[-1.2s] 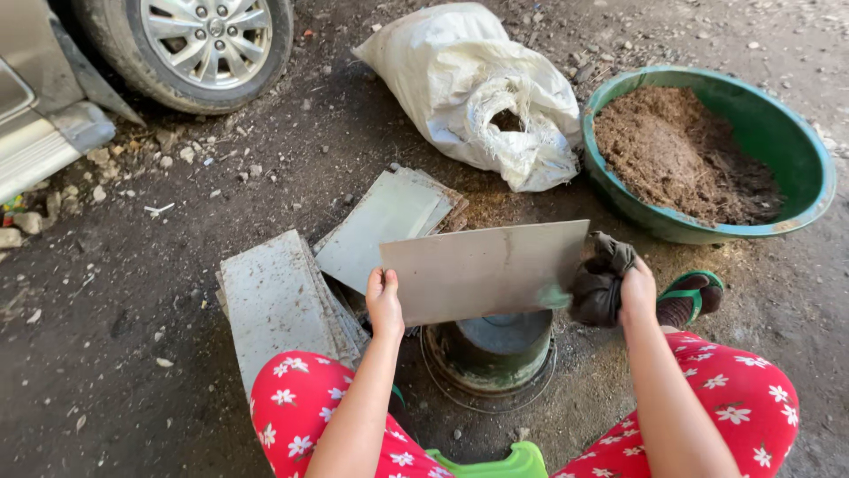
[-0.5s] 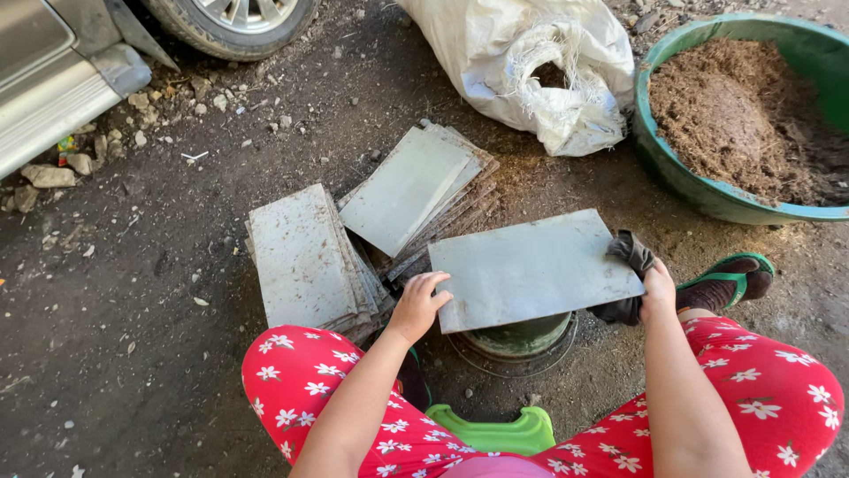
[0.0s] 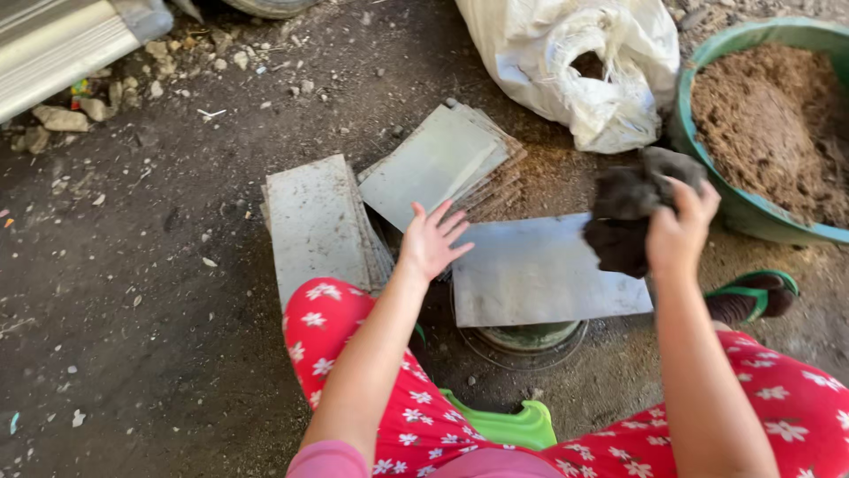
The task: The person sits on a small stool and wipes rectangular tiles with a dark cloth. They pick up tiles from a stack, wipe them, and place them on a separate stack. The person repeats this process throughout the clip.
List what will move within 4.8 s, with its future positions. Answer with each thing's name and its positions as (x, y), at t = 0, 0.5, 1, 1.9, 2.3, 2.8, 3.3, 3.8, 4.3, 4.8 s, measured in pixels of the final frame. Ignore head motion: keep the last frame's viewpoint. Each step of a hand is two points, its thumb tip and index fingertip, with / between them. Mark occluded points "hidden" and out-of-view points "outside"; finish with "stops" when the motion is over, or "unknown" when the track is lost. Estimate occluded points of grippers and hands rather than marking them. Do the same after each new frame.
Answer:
gray rectangular tile: (550, 271) (550, 271) (554, 269) (529, 265) (522, 268) (522, 266) (512, 271) (534, 264) (532, 278) (528, 282)
dark crumpled cloth: (631, 210) (501, 162) (491, 245) (564, 219) (589, 254) (658, 227) (672, 220) (648, 214) (501, 244) (681, 183)
left hand: (418, 200)/(454, 200) (389, 179)/(428, 160) (473, 272)/(473, 266) (454, 280)/(456, 276) (451, 286)/(454, 282) (512, 383)/(509, 382) (548, 224)/(544, 168) (476, 242)/(441, 240) (444, 270)/(430, 267) (448, 270)/(431, 268)
right hand: (661, 205)/(660, 176) (514, 160)/(493, 145) (459, 272)/(446, 250) (571, 245)/(554, 223) (570, 274)/(556, 253) (665, 230)/(660, 206) (671, 230)/(674, 204) (645, 216)/(647, 192) (483, 264)/(465, 244) (651, 195)/(642, 175)

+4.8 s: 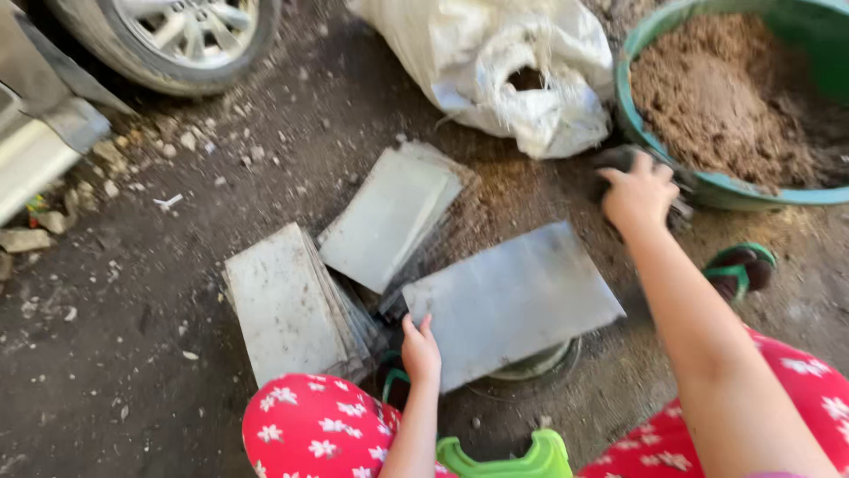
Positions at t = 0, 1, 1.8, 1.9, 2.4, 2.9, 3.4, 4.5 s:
gray rectangular tile: (511, 305) (500, 298) (511, 288) (509, 286) (500, 270) (446, 238) (497, 199) (788, 270)
dark crumpled cloth: (634, 179) (646, 226) (634, 227) (638, 208) (476, 224) (576, 273) (577, 246) (525, 317)
left hand: (426, 313)/(410, 313) (405, 299)/(393, 299) (417, 285)/(420, 287) (416, 272)/(421, 269) (402, 291)/(403, 283) (350, 294)/(348, 291) (389, 295)/(387, 294) (458, 289)/(460, 267)
right hand: (608, 197)/(595, 178) (628, 249)/(616, 222) (626, 220)/(613, 195) (634, 204)/(616, 177) (484, 257)/(460, 248) (596, 273)/(578, 253) (600, 229)/(607, 200) (810, 374)/(807, 355)

